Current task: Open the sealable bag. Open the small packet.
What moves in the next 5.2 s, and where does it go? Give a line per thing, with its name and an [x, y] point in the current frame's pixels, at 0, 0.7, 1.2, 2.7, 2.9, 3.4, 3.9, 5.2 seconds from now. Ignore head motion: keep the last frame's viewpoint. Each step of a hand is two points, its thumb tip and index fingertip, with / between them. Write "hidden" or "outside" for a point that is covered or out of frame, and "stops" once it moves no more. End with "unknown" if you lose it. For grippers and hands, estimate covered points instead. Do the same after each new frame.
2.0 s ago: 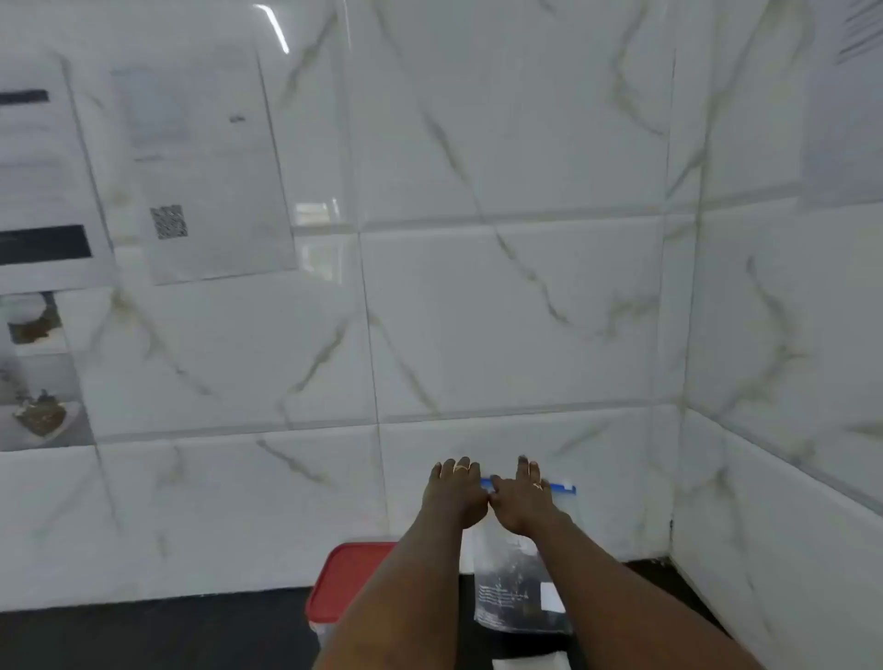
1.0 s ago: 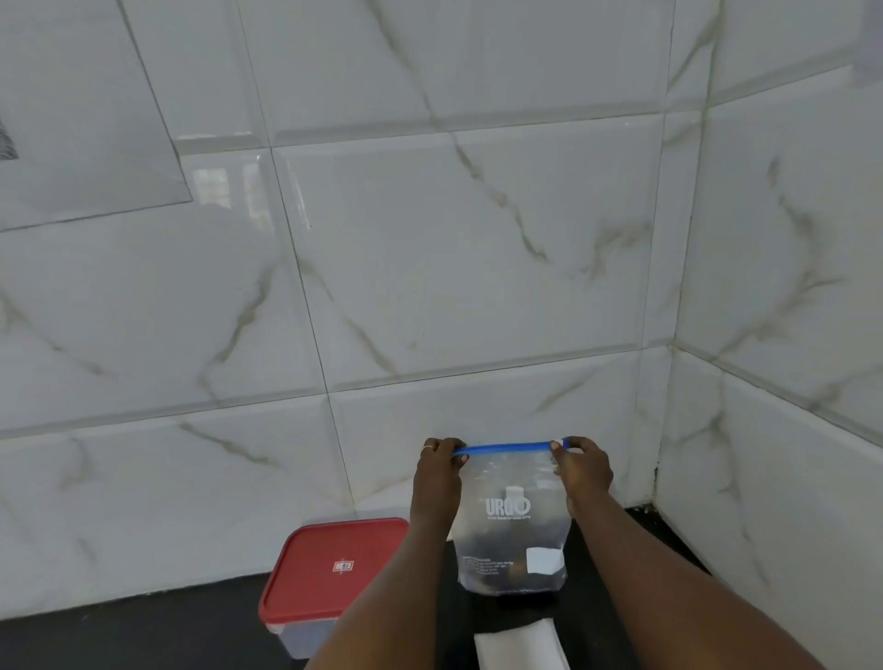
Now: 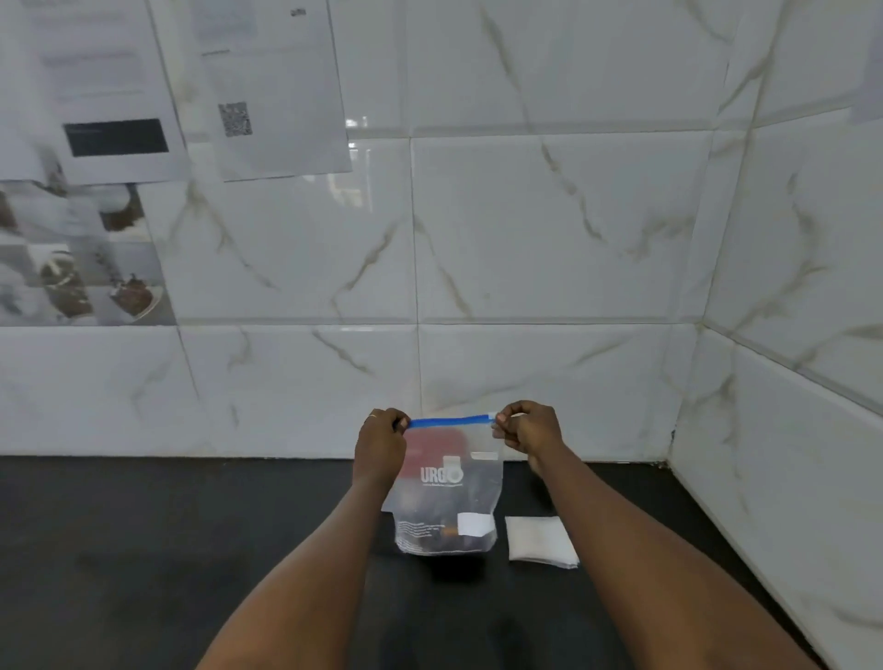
clear zip bag with blue seal: [446, 486] [475, 498] [489, 505] [466, 480] [461, 481] [455, 483] [447, 488] [434, 483]
left hand: [394, 420]/[406, 424] [506, 416]/[511, 415] [491, 422]/[512, 424] [422, 413]/[436, 412] [400, 416]/[415, 416] [421, 402]/[405, 424] [434, 436]/[443, 448] [536, 466]/[555, 455]
right hand: [502, 420]/[502, 419] [520, 433]/[511, 427] [534, 448]/[523, 440] [536, 445]/[520, 428] [532, 449]/[516, 432] [522, 441]/[510, 432] [470, 468]/[481, 455] [571, 504]/[571, 502]

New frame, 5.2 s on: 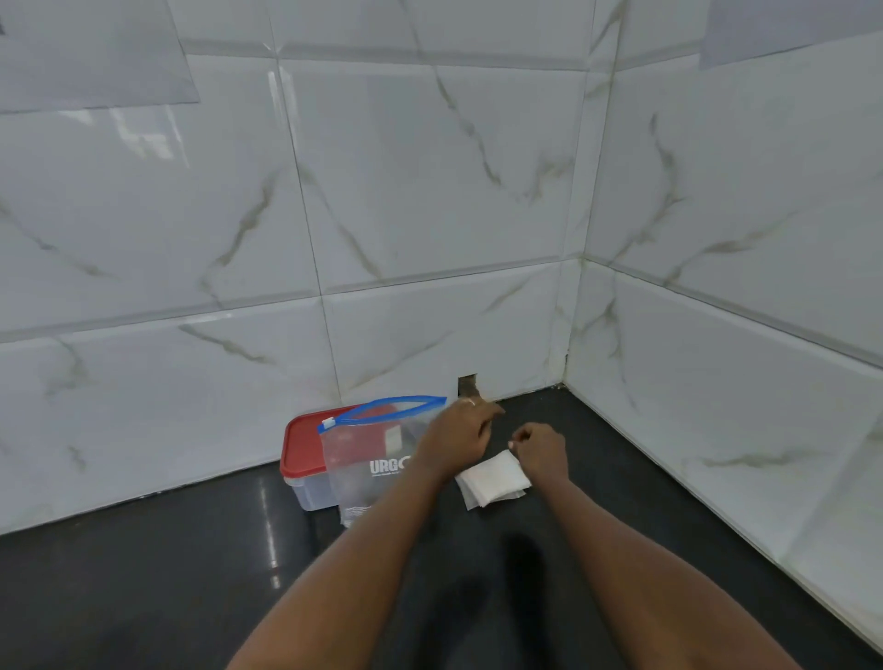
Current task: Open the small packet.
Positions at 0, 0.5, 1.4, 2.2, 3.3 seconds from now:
small white translucent packet: hidden [491, 473] [516, 437] [510, 435] [517, 462]
left hand: [485, 418]/[499, 403] [482, 487]/[467, 475] [526, 429]/[520, 438] [513, 422]/[514, 430] [520, 444]/[504, 464]
right hand: [514, 443]/[512, 441] [509, 478]/[524, 469] [525, 446]/[523, 443] [511, 449]/[515, 430] [531, 435]/[515, 437]

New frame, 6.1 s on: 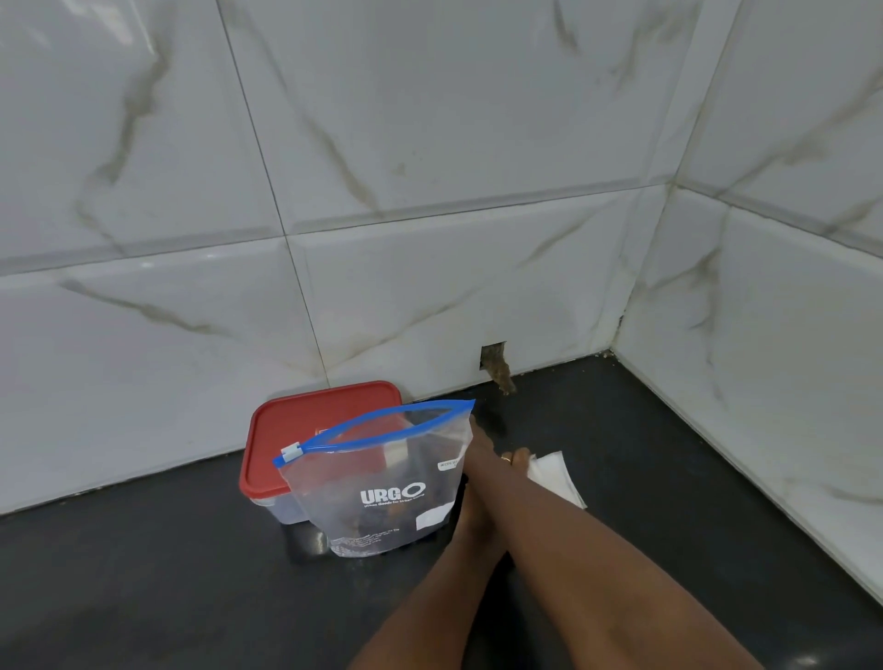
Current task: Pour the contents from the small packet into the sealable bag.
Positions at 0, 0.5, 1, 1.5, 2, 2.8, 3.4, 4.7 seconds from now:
clear zip bag with blue seal: [384, 483] [384, 483] [384, 483] [384, 483] [397, 490] [406, 485] [433, 511] [441, 533]
small white translucent packet: hidden hidden hidden [524, 446] [406, 343] [408, 394] [447, 436] [457, 496]
small light blue scoop: hidden hidden [496, 376] [531, 369] [516, 386] [522, 421] [528, 450] hidden

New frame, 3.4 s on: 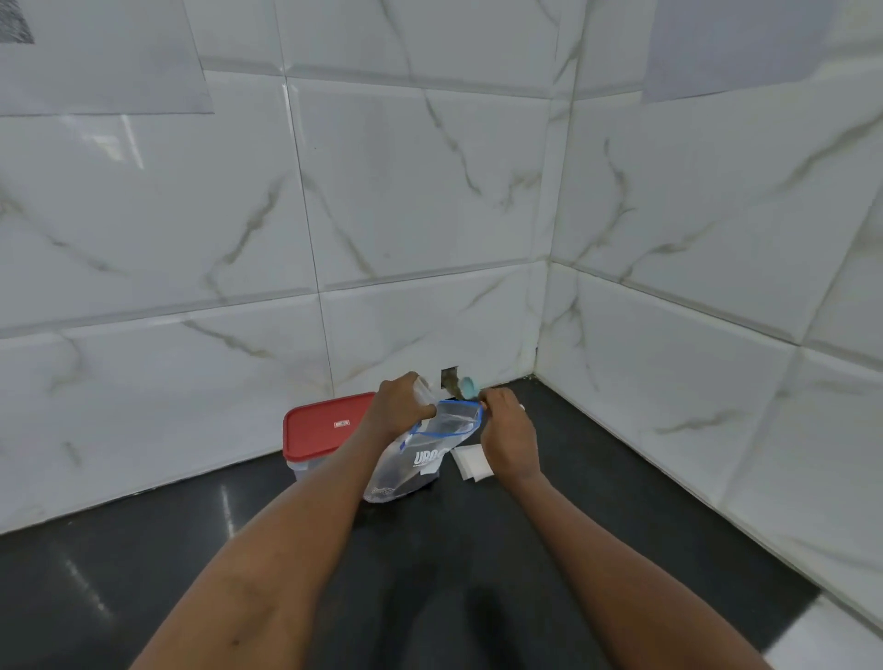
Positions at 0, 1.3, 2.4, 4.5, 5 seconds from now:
clear zip bag with blue seal: [418, 453] [424, 466] [424, 482] [406, 485] [402, 485]
small white translucent packet: [425, 394] [433, 420] [438, 435] [420, 422] [427, 416]
small light blue scoop: [469, 390] hidden [444, 487] hidden hidden
left hand: [430, 409]/[424, 392] [441, 442]/[439, 411] [443, 452]/[446, 424] [422, 442]/[424, 410] [431, 427]/[431, 409]
right hand: [489, 408]/[482, 397] [437, 450]/[440, 447] [440, 464]/[439, 471] unknown

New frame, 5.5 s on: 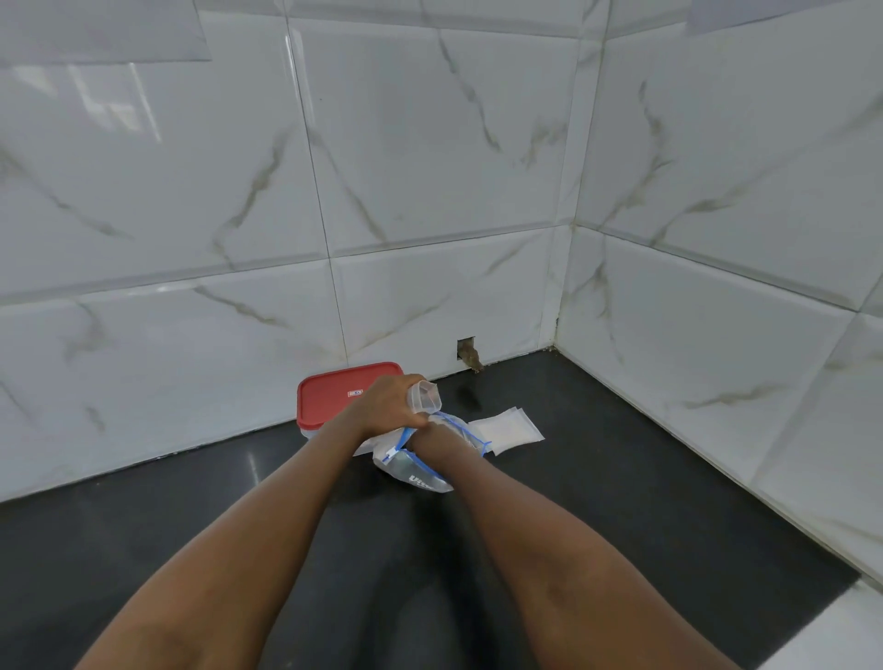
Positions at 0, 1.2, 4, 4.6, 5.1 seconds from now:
clear zip bag with blue seal: [411, 459] [402, 464] [422, 459] [440, 463] [454, 467]
small white translucent packet: [424, 398] [418, 405] [444, 404] [457, 400] [464, 391]
small light blue scoop: hidden [411, 446] hidden [458, 444] [525, 430]
left hand: [429, 419]/[428, 390] [417, 436]/[419, 420] [448, 429]/[450, 406] [462, 425]/[455, 390] [488, 420]/[464, 375]
right hand: [414, 441]/[415, 441] [423, 443]/[422, 429] [436, 435]/[435, 432] [497, 428]/[498, 429] [568, 409]/[557, 408]

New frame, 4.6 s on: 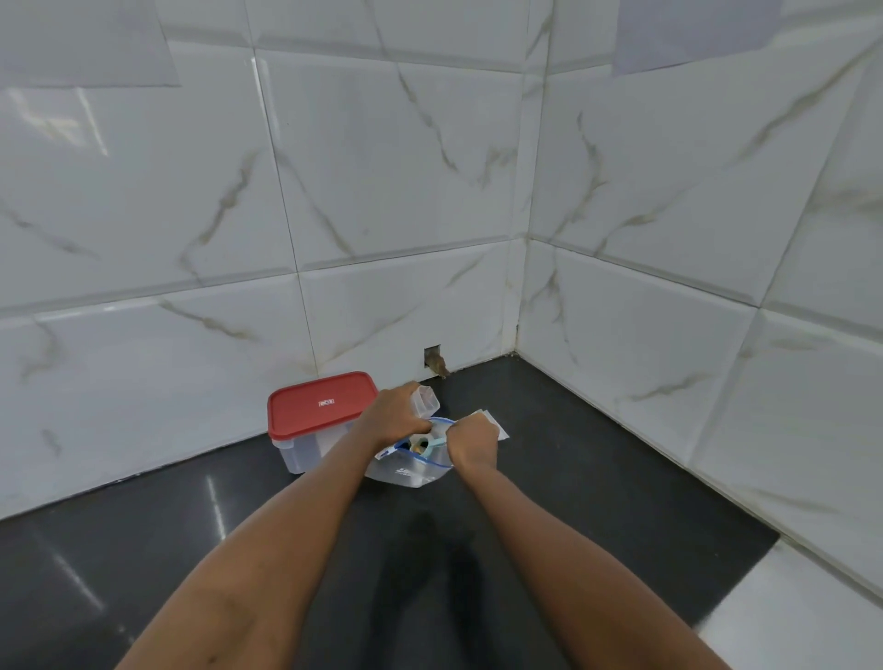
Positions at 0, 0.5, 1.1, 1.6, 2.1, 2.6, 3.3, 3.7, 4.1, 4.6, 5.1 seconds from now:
clear zip bag with blue seal: [411, 461] [425, 465] [425, 465] [425, 465] [426, 472] [414, 471] [389, 468] [391, 470] [392, 464] [386, 461] [382, 462]
small white translucent packet: [425, 402] [432, 393] [425, 379] [416, 378] [442, 421] [423, 431] [387, 415] [398, 418] [395, 416] stops
small light blue scoop: [428, 443] [489, 425] [430, 368] [448, 355] [484, 438] [431, 454] hidden hidden hidden hidden hidden
left hand: [430, 425]/[423, 393] [454, 418]/[430, 378] [446, 390]/[428, 368] [434, 389]/[418, 367] [457, 456]/[442, 402] [421, 450]/[419, 411] [400, 423]/[382, 395] [407, 431]/[396, 405] [408, 429]/[396, 395] [404, 426]/[398, 392] [402, 425]/[398, 393]
right hand: [463, 426]/[464, 428] [526, 403]/[516, 404] [447, 364]/[438, 352] [475, 343]/[471, 338] [511, 410]/[505, 414] [476, 486]/[459, 484] [406, 470]/[413, 473] [402, 467]/[406, 451] [399, 450]/[402, 441] [402, 446]/[407, 453] [403, 437]/[399, 440]

